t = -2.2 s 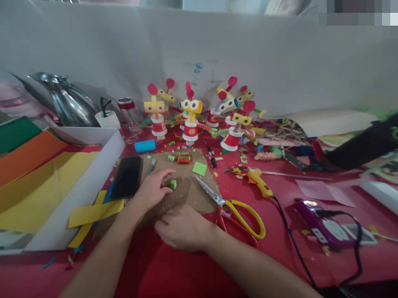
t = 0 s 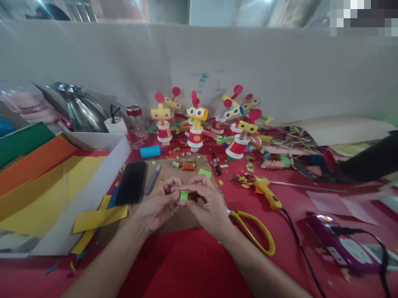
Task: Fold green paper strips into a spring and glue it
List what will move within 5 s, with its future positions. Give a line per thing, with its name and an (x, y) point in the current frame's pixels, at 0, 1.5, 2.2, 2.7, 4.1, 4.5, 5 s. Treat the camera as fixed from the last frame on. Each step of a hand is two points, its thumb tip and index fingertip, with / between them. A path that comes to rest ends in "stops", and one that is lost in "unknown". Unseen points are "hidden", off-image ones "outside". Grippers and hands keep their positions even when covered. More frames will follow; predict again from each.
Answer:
green folded paper spring: (184, 196) (167, 162) (169, 162) stops
left hand: (183, 194)/(181, 186) (166, 167)/(168, 161) (168, 168)/(171, 155) (165, 161)/(170, 159) (173, 167)/(172, 161) (170, 168)/(172, 162) (166, 170)/(169, 158)
right hand: (181, 199)/(177, 190) (178, 213)/(174, 213) stops

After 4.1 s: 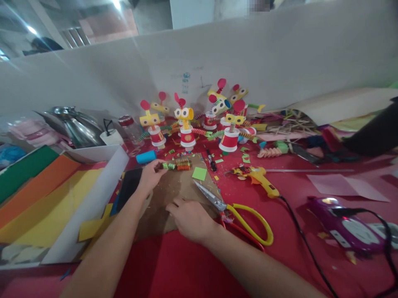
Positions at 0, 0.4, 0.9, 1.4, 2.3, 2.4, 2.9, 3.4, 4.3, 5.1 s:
left hand: (167, 169)/(166, 164) (165, 171)/(167, 165) (162, 173)/(163, 161) (167, 189)/(170, 193) (152, 188)/(151, 185) (152, 188)/(151, 184) (144, 184)/(147, 182) (144, 183)/(144, 175) (152, 182)/(159, 170) (70, 193)/(80, 186)
right hand: (174, 215)/(170, 213) (172, 214)/(170, 214) (173, 214)/(170, 213) (173, 215)/(169, 212) (215, 210)/(207, 199) (232, 216)/(225, 199) (248, 227)/(237, 210) (199, 221)/(191, 214) (155, 225)/(148, 218) (149, 220)/(147, 222)

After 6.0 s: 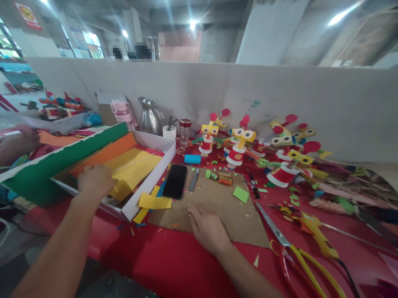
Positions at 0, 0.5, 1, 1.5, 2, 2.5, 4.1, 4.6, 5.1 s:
stack of colored paper with a yellow sheet: (129, 163) (133, 159) (130, 159) (110, 163) (123, 150) (129, 149) hidden hidden (103, 151)

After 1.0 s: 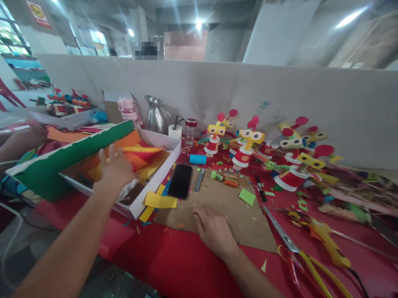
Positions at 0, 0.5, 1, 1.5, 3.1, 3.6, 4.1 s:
stack of colored paper with a yellow sheet: (137, 157) (117, 161) (129, 148) (136, 147) hidden hidden (109, 148)
left hand: (135, 172)/(128, 163) (144, 165)/(142, 159) (120, 155)/(114, 151) (136, 157)/(140, 155) unknown

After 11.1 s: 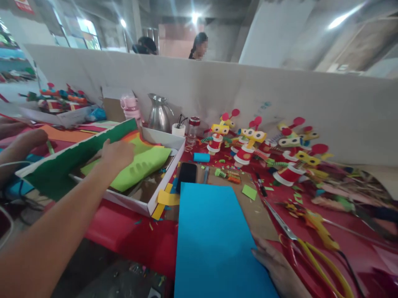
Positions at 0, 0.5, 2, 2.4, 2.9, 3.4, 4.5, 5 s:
blue paper sheet: (215, 240) (226, 258) (239, 243) (235, 230) (238, 231) (235, 263) (243, 268) (219, 261)
light green paper sheet: (132, 161) (138, 168) stops
right hand: (250, 245)/(239, 230) (266, 268)/(252, 250) (280, 268)/(271, 243) (264, 228)/(257, 217) (267, 230)/(265, 213) outside outside/(316, 276) (270, 234)/(260, 222)

